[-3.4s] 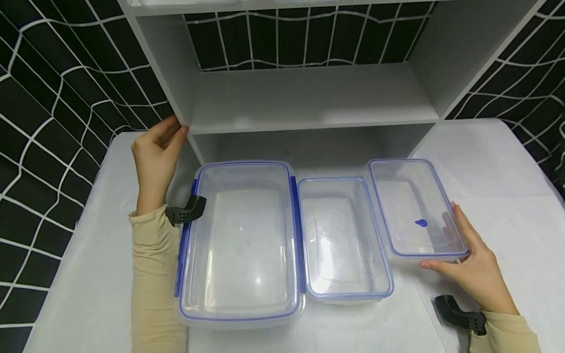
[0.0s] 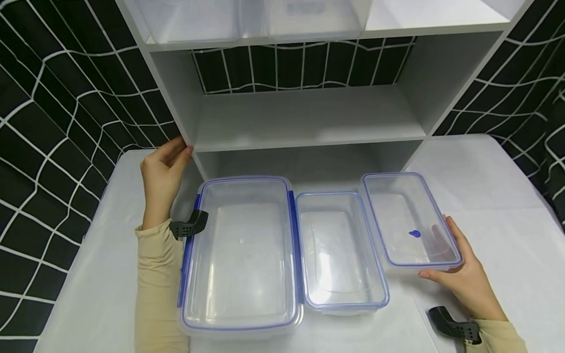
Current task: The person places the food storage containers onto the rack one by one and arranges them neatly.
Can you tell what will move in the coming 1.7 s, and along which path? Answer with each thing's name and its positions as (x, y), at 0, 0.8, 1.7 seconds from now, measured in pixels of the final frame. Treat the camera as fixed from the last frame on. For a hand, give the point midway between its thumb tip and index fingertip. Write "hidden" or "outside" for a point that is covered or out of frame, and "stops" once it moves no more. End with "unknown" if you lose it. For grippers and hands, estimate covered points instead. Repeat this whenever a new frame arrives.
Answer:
clear food container with blue vent on lid: (409, 221) (411, 219) (433, 210)
right hand: (432, 238) (434, 237) (456, 233)

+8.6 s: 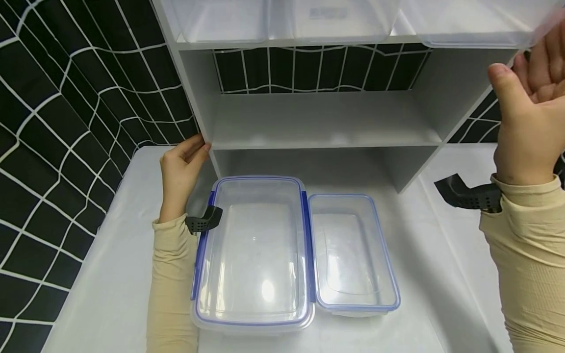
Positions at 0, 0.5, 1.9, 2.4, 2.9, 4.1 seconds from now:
clear food container with blue vent on lid: (474, 20) (459, 36) stops
right hand: (515, 59) (510, 59) (452, 188) (411, 245) (396, 255) (382, 267)

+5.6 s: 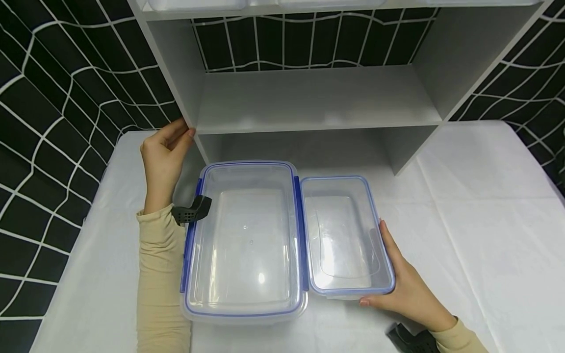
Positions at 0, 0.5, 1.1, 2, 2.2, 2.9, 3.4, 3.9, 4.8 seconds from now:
clear food container with light blue lid rim: (345, 236) (346, 236) (348, 234) (351, 230) (349, 230) (343, 228) (343, 227) (352, 223) (359, 219)
right hand: (374, 255) (375, 255) (379, 253) (382, 249) (380, 249) (374, 250) (374, 248) (381, 245) (396, 238)

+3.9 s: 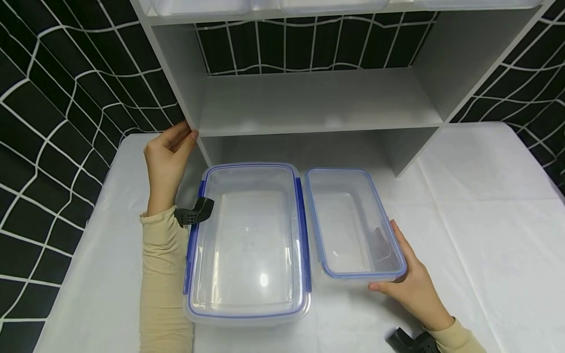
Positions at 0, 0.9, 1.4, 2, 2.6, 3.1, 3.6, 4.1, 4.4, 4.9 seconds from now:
clear food container with light blue lid rim: (353, 225) (361, 220) (377, 213) (406, 203) (445, 157) (377, 120) (352, 106) (320, 93) (298, 87) (280, 84)
right hand: (383, 247) (397, 239) (422, 233) (451, 237) (482, 212) (411, 160) (386, 142) (356, 121) (334, 111) (318, 107)

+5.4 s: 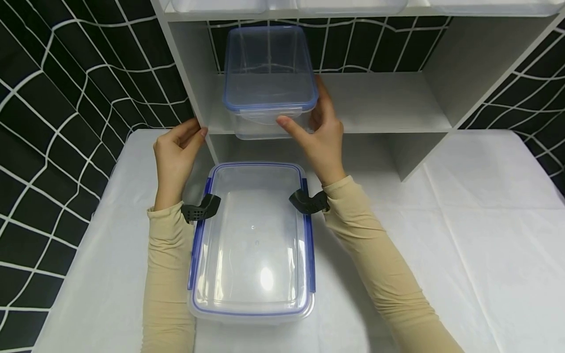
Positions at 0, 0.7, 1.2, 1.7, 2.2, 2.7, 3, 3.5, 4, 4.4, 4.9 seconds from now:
right hand: (309, 104) (306, 104) (314, 118) (331, 191) (331, 248) (323, 260) (322, 262) (317, 269) (320, 266) (318, 264) (315, 260)

